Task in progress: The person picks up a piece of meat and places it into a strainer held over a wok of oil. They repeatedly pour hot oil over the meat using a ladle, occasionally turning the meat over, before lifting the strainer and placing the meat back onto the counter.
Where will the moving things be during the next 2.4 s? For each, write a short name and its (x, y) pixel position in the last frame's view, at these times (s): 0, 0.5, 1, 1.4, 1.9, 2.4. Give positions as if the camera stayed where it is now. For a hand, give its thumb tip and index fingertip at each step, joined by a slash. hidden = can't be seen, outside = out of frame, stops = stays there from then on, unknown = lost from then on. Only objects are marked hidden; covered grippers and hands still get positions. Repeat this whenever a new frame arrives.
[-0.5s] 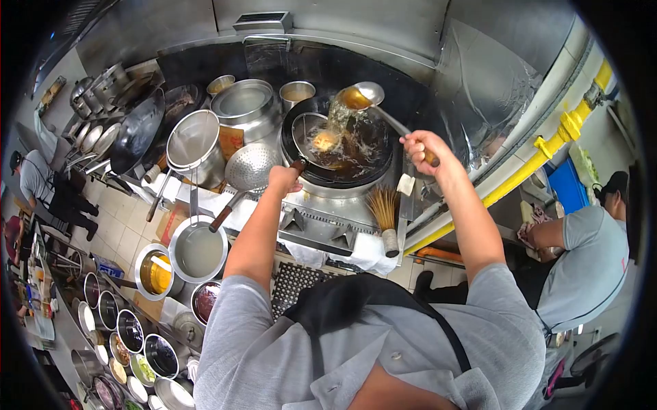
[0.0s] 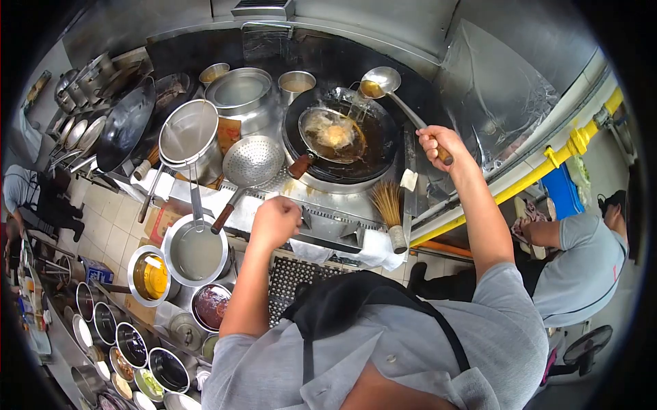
long-handled steel ladle: (399, 101) (391, 97) (414, 129) (395, 145) (409, 124) (401, 117)
wire mesh strainer with wooden handle: (327, 138) (327, 138) (358, 139) (353, 133) (348, 132) (347, 132)
golden piece of meat: (335, 135) (335, 135) (369, 136) (364, 137) (359, 134) (357, 133)
left hand: (296, 208)/(292, 211) (290, 202)/(278, 197) (302, 158)/(304, 168) (300, 161)/(294, 175) (311, 168)/(304, 178) (315, 170)/(307, 179)
right hand: (423, 129)/(427, 132) (409, 160)/(411, 158) (423, 179)/(425, 173) (402, 176)/(405, 180) (427, 153)/(433, 157) (421, 147)/(422, 149)

